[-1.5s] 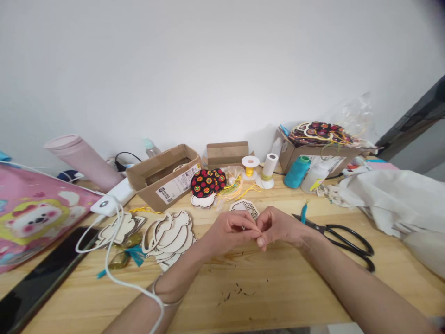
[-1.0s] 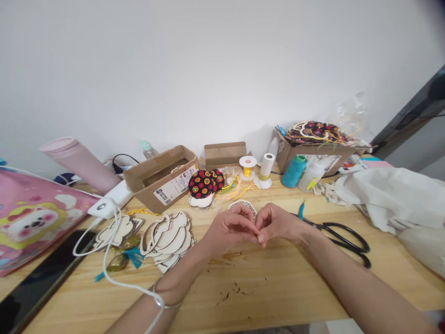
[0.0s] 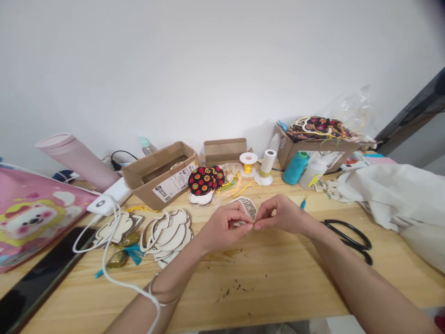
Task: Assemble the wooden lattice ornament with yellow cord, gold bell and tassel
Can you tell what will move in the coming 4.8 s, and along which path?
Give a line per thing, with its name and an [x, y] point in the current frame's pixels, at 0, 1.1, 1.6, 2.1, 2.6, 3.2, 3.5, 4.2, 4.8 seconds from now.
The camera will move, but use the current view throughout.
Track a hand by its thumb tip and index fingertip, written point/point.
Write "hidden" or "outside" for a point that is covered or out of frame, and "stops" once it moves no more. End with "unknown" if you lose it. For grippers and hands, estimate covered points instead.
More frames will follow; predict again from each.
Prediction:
left hand: [252, 226]/[255, 227] [257, 226]/[259, 219] [260, 228]/[259, 224] [259, 229]/[258, 223] [258, 226]/[256, 224] [253, 226]/[256, 228] [255, 231]/[257, 233] [249, 225]/[254, 230] [253, 216]/[255, 221]
right hand: [255, 227]/[256, 225] [257, 223]/[259, 221] [258, 226]/[258, 224] [256, 226]/[258, 224] [256, 223]/[258, 221] [257, 225]/[259, 225] [259, 227]/[259, 227] [257, 218]/[258, 220] [256, 218]/[257, 218]

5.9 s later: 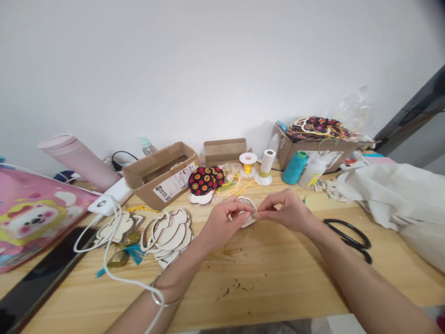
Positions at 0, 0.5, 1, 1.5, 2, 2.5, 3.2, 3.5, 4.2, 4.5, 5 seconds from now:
thin yellow cord: [254, 213] [254, 221] [257, 226] [261, 228] [261, 236] [264, 225] [266, 215] [266, 218] [267, 212] [265, 209] [265, 212]
left hand: [249, 213]/[254, 213] [253, 220]/[256, 223] [255, 226]/[257, 230] [259, 230]/[260, 229] [261, 238]/[260, 241] [261, 226]/[263, 231] [264, 217]/[264, 218] [265, 221]/[266, 222] [258, 216]/[261, 218] [262, 206]/[262, 207] [264, 213]/[264, 216]
right hand: [254, 215]/[257, 216] [255, 221]/[256, 221] [258, 231]/[258, 230] [261, 235]/[262, 231] [263, 244]/[262, 240] [266, 227]/[267, 225] [264, 219]/[266, 217] [267, 224]/[266, 221] [268, 212]/[270, 212] [266, 212]/[268, 211] [264, 216]/[265, 216]

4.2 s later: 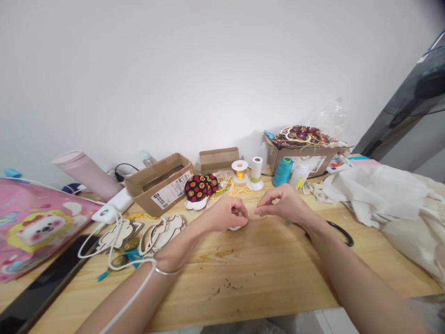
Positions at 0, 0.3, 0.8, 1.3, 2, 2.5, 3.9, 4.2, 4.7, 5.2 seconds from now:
thin yellow cord: [253, 214] [251, 211] [252, 215] [249, 212] [248, 216] [248, 212] [250, 225] [248, 222] [247, 211] [240, 209]
left hand: [246, 219]/[249, 220] [248, 209]/[249, 210] [250, 215]/[251, 218] [241, 211]/[242, 222] [247, 215]/[248, 219] [241, 216]/[240, 223] [247, 225]/[249, 229] [243, 221]/[245, 225] [240, 208]/[242, 205] [240, 205]/[239, 210]
right hand: [254, 214]/[257, 214] [251, 214]/[254, 214] [251, 218]/[253, 218] [250, 212]/[254, 212] [247, 220]/[250, 219] [248, 213]/[251, 213] [249, 228]/[249, 227] [249, 219]/[251, 219] [246, 213]/[250, 214] [239, 212]/[238, 212]

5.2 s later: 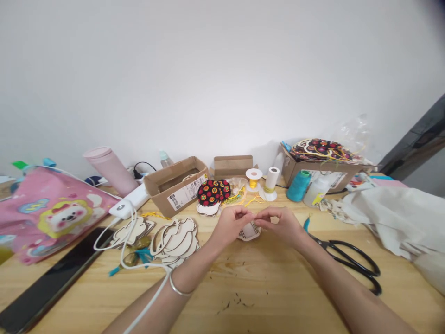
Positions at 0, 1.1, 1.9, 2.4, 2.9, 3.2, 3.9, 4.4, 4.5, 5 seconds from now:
wooden lattice ornament: [248, 227] [248, 227] [248, 227] [249, 227] [245, 218] [245, 216] [244, 217] [245, 218] [245, 218] [245, 222]
thin yellow cord: [255, 218] [257, 210] [255, 203] [277, 217] [263, 213] [261, 216] [259, 218] [254, 221] [255, 220] [260, 219]
left hand: [256, 214]/[254, 219] [258, 214]/[257, 206] [242, 201]/[244, 197] [253, 250]/[256, 214] [249, 225]/[252, 211] [249, 221]/[251, 214] [250, 222]/[250, 214] [253, 227]/[250, 214] [253, 227]/[249, 213] [248, 240]/[248, 215]
right hand: [254, 221]/[253, 222] [258, 211]/[254, 213] [264, 206]/[261, 207] [290, 187]/[287, 191] [263, 212]/[260, 212] [260, 217]/[257, 217] [256, 222]/[251, 215] [256, 219]/[253, 222] [258, 217]/[256, 220] [261, 218]/[259, 219]

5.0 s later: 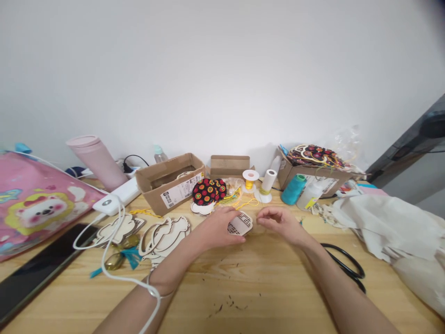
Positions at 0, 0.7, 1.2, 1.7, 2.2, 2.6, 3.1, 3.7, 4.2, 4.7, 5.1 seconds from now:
wooden lattice ornament: [240, 224] [236, 217] [240, 233] [244, 239] stops
thin yellow cord: [257, 221] [270, 206] [273, 200] [236, 208] [240, 206] [239, 206] [239, 206] [238, 206] [244, 186] [263, 197] [260, 211]
left hand: [243, 241]/[244, 216] [239, 231]/[236, 201] [237, 256]/[247, 220] [239, 229]/[235, 216] [242, 226]/[234, 216] [246, 223]/[237, 206] [248, 225]/[238, 209] [245, 221]/[233, 202] [245, 220]/[231, 202] [256, 203]/[264, 199] [267, 212]/[274, 219]
right hand: [257, 220]/[255, 221] [279, 202]/[278, 204] [281, 196]/[278, 193] [236, 198]/[235, 201] [240, 192]/[240, 195] [237, 193]/[237, 195] [236, 196]/[236, 197] [237, 192]/[240, 196] [246, 173]/[244, 171] [267, 187]/[259, 191] [260, 211]/[251, 210]

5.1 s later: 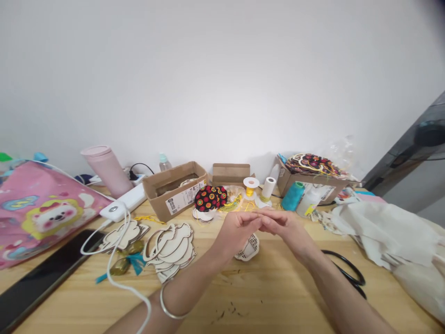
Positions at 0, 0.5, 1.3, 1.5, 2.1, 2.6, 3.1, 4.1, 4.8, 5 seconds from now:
wooden lattice ornament: [246, 245] [247, 243] [242, 237] [240, 234] [241, 234] [241, 233] [241, 233] [242, 234] [236, 226] [235, 226]
thin yellow cord: [261, 217] [271, 220] [258, 233] [257, 231] [259, 233] [257, 234] [257, 234] [252, 236] [260, 227] [263, 224]
left hand: [266, 218]/[274, 224] [259, 238]/[261, 243] [247, 247]/[249, 223] [247, 242]/[250, 227] [249, 242]/[251, 228] [249, 241]/[251, 228] [249, 241]/[252, 228] [251, 245]/[251, 229] [245, 239]/[243, 219] [244, 239]/[242, 220]
right hand: [260, 217]/[252, 216] [291, 204]/[286, 205] [262, 232]/[256, 234] [261, 230]/[256, 232] [262, 230]/[258, 232] [259, 234]/[255, 234] [260, 232]/[256, 233] [255, 239]/[249, 236] [266, 228]/[265, 226] [271, 222]/[270, 220]

